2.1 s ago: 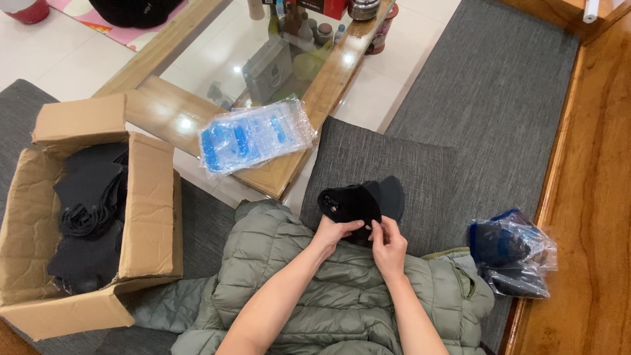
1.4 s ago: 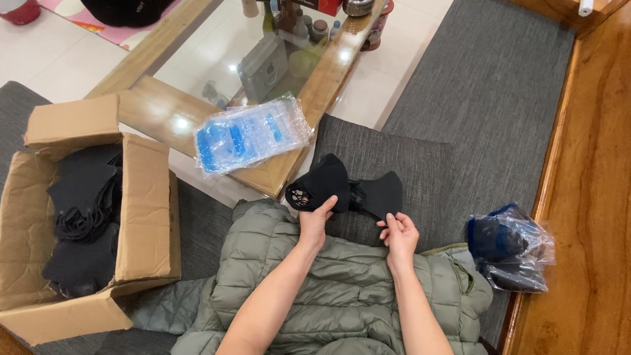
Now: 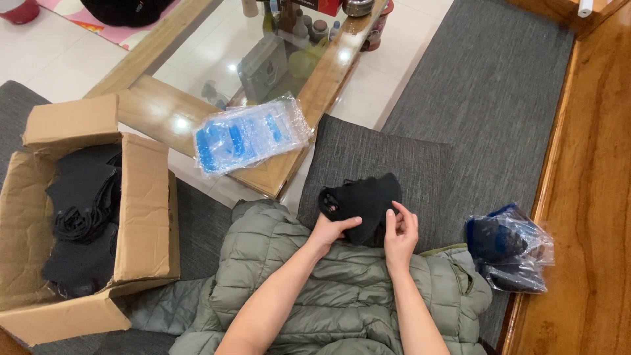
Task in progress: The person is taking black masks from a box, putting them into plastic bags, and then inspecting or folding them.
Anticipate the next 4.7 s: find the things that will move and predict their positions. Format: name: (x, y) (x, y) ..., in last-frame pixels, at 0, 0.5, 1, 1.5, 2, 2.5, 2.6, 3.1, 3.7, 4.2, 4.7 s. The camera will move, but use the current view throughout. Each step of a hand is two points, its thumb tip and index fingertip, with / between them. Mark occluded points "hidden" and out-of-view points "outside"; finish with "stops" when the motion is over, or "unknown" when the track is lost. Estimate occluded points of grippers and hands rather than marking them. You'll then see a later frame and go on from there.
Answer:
stack of black masks: (351, 208) (358, 219) (349, 208) (336, 204) (324, 189) (326, 190) (326, 190) (332, 192) (346, 200) (358, 215) (347, 208)
black face mask: hidden hidden hidden (362, 204) (380, 196) (380, 196) (379, 196) (381, 195) (384, 189) stops
left hand: (366, 219)/(352, 203) (372, 229)/(364, 214) (366, 221)/(356, 208) (362, 219)/(350, 205) (342, 197)/(323, 189) (345, 199)/(326, 188) (344, 200)/(324, 189) (350, 202)/(327, 187) (358, 208)/(338, 193) (369, 228)/(362, 211) (367, 220)/(358, 205)
right hand: (393, 212)/(394, 203) (384, 215)/(392, 206) (371, 219)/(374, 216) (378, 221)/(376, 215) (391, 217)/(393, 213) (390, 217)/(400, 207) (390, 217)/(400, 208) (388, 216)/(402, 206) (385, 212)/(390, 204) (377, 214)/(391, 200) (368, 218)/(373, 222)

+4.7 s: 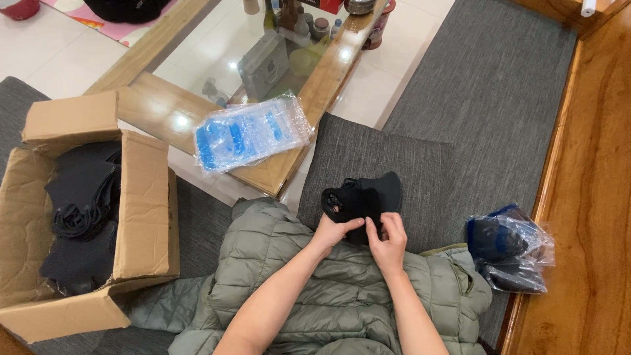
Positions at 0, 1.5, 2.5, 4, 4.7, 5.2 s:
stack of black masks: (348, 207) (325, 190) (334, 192) (340, 204) (333, 198) (325, 189)
left hand: (368, 219)/(358, 204) (343, 197)/(325, 185) (348, 198)/(330, 186) (362, 210)/(351, 197) (359, 212)/(346, 200) (342, 198)/(325, 189)
right hand: (369, 217)/(374, 221) (394, 214)/(402, 208) (381, 218)/(392, 205) (368, 219)/(368, 215) (393, 214)/(393, 210) (392, 212)/(393, 212)

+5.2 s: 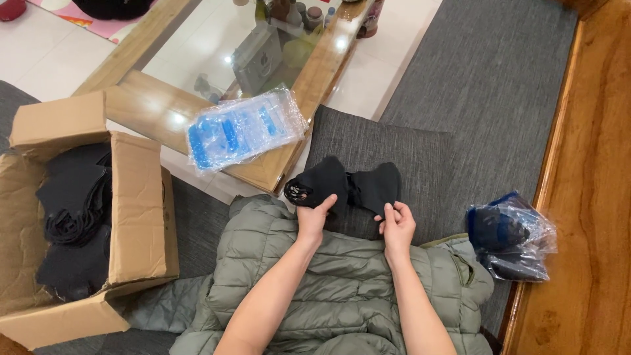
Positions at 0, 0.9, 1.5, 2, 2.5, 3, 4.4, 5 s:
stack of black masks: (319, 185) (326, 186) (355, 203) (356, 213) (335, 195) (321, 186) (333, 187) (358, 211)
left hand: (338, 194)/(320, 185) (337, 190)/(316, 179) (364, 214)/(352, 193) (371, 221)/(360, 207) (355, 204)/(343, 192) (335, 194)/(323, 189) (350, 197)/(331, 183) (372, 226)/(359, 203)
right hand: (389, 206)/(390, 206) (388, 210)/(401, 200) (387, 205)/(396, 192) (378, 209)/(380, 212) (359, 215)/(362, 215) (392, 207)/(389, 206) (389, 207)/(399, 210) (383, 206)/(392, 197)

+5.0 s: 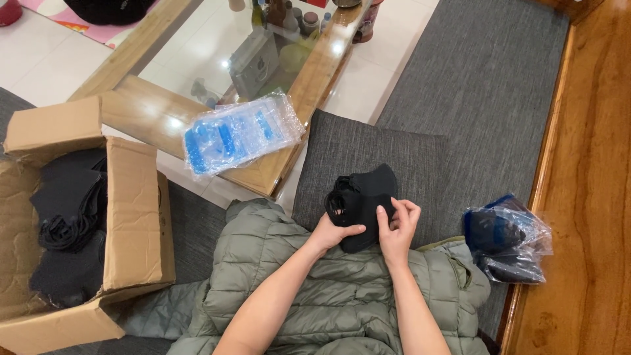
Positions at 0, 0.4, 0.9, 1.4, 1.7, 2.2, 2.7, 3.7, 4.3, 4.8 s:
stack of black masks: (356, 214) (346, 205) (335, 202) (312, 188) (313, 188) (318, 186) (350, 203) (335, 198) (312, 186) (314, 187)
black face mask: hidden hidden (360, 200) (375, 189) (375, 188) (375, 189) (380, 184) (380, 184) hidden hidden
left hand: (370, 228)/(357, 205) (364, 220)/(351, 204) (360, 217)/(350, 198) (329, 192)/(309, 185) (332, 193)/(308, 184) (332, 190)/(311, 180) (360, 215)/(347, 196) (356, 209)/(345, 194) (328, 195)/(313, 186) (335, 190)/(314, 182)
right hand: (381, 208)/(390, 200) (366, 214)/(374, 222) (373, 216)/(371, 214) (387, 211)/(385, 209) (387, 211)/(397, 206) (380, 214)/(388, 202) (391, 208)/(391, 198) (358, 217)/(360, 218) (384, 211)/(383, 208) (382, 212)/(389, 202)

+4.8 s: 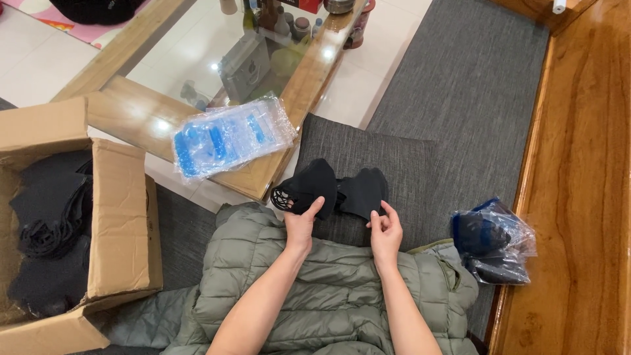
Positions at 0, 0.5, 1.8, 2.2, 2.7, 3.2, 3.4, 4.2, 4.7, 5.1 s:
stack of black masks: (308, 189) (315, 190) (331, 204) (328, 204) (300, 186) (305, 188) (308, 189) (333, 201) (348, 212) (341, 209)
black face mask: hidden hidden hidden (354, 205) (363, 195) (364, 194) (364, 194) (371, 189) stops
left hand: (328, 193)/(307, 185) (331, 195)/(311, 183) (352, 216)/(340, 204) (355, 222)/(345, 205) (318, 193)/(294, 183) (323, 196)/(304, 183) (326, 199)/(307, 187) (348, 212)/(327, 195) (360, 229)/(349, 214) (357, 226)/(346, 215)
right hand: (375, 215)/(381, 205) (376, 215)/(384, 204) (351, 220)/(354, 223) (365, 218)/(364, 216) (377, 214)/(376, 211) (376, 212)/(387, 208) (373, 213)/(387, 204) (380, 213)/(382, 203) (370, 212)/(379, 201) (361, 218)/(363, 219)

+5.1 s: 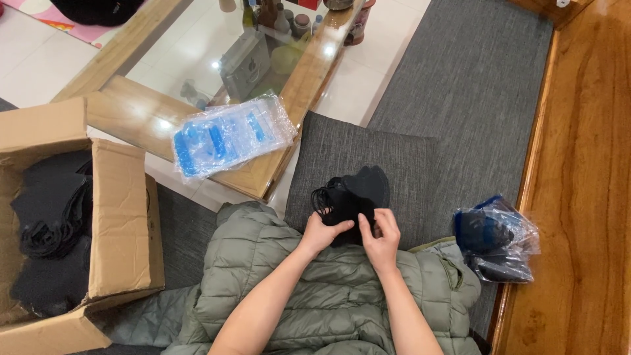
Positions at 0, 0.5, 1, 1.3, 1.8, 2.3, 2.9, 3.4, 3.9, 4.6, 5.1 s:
stack of black masks: (341, 207) (330, 202) (307, 189) (307, 188) (322, 191) (348, 214) (334, 206) (334, 215) (310, 208) (314, 207) (319, 209)
black face mask: hidden hidden hidden hidden hidden hidden hidden (355, 217) (366, 199) stops
left hand: (358, 224)/(347, 213) (354, 216)/(343, 201) (325, 194)/(308, 193) (323, 193)/(307, 192) (341, 196)/(325, 189) (361, 229)/(352, 216) (356, 216)/(343, 208) (349, 238)/(346, 225) (334, 215)/(305, 204) (330, 217)/(314, 206) (334, 216)/(318, 207)
right hand: (361, 215)/(364, 217) (356, 218)/(356, 219) (378, 211)/(379, 207) (382, 211)/(383, 207) (377, 210)/(387, 199) (372, 211)/(378, 201) (351, 223)/(355, 218) (365, 234)/(363, 228) (378, 216)/(378, 212) (384, 216)/(396, 206) (375, 220)/(382, 209)

